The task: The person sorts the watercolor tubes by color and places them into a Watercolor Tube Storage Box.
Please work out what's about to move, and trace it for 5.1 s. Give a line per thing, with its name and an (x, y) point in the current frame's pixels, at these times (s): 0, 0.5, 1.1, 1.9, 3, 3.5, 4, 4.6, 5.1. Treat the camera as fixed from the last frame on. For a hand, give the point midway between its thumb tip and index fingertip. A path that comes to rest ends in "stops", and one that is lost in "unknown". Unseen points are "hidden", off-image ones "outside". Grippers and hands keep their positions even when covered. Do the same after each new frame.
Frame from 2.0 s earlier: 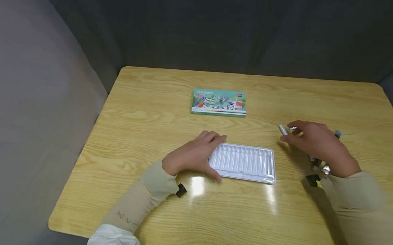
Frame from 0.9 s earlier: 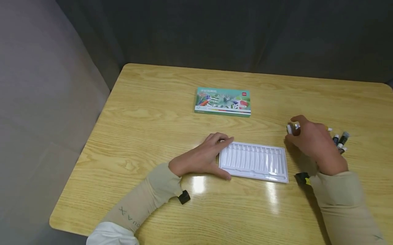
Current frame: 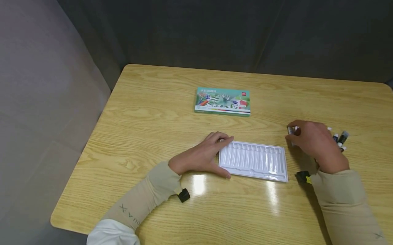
white paint tube: (291, 135) (291, 135) (284, 135) (257, 142) (229, 150) (226, 150) stops
right hand: (291, 132) (291, 133) (283, 131) (257, 139) (233, 146) (232, 146) (232, 147) stops

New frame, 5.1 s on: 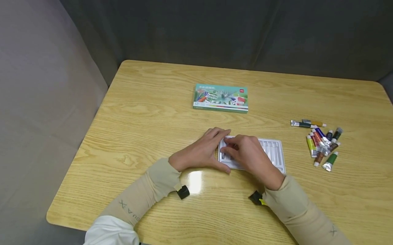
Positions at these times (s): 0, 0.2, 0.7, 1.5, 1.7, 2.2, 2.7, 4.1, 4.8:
right hand: (228, 144) (227, 145) (227, 151) (227, 146) (228, 146) (236, 143) (259, 132) (313, 139) (309, 140)

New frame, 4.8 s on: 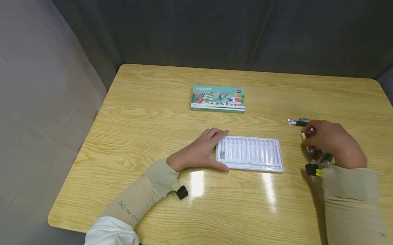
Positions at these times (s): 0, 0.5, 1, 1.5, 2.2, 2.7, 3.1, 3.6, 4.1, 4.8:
lemon yellow paint tube: (306, 143) (300, 140) (298, 139) (293, 134) (277, 130) (257, 135) (244, 138) (230, 146) stops
right hand: (307, 138) (300, 135) (297, 135) (292, 130) (275, 126) (258, 131) (247, 137) (235, 142) (234, 141) (232, 145)

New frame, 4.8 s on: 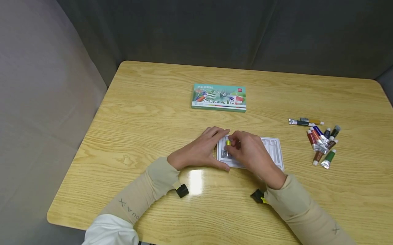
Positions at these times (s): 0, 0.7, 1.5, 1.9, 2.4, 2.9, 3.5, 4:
right hand: (233, 144) (231, 144) (232, 144) (237, 143) (253, 130) (297, 112) (315, 120) (314, 118)

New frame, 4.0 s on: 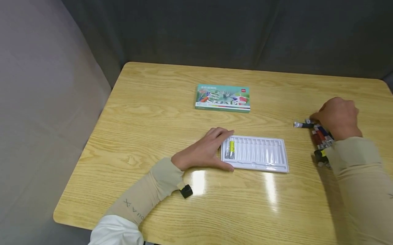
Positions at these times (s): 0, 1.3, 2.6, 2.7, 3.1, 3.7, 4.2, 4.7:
ochre paint tube: (316, 120) (304, 114) (270, 128) (268, 128) (258, 133) (244, 144) (239, 147) (236, 146)
right hand: (319, 118) (303, 108) (270, 123) (268, 124) (259, 129) (246, 139) (242, 141) (240, 141)

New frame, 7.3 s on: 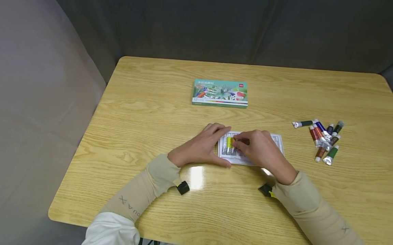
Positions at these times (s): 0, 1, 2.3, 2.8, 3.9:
orange-red paint tube: (319, 133) hidden (319, 135) (318, 133) (303, 127)
right hand: (238, 141) (277, 124) (320, 128) (317, 127) (300, 120)

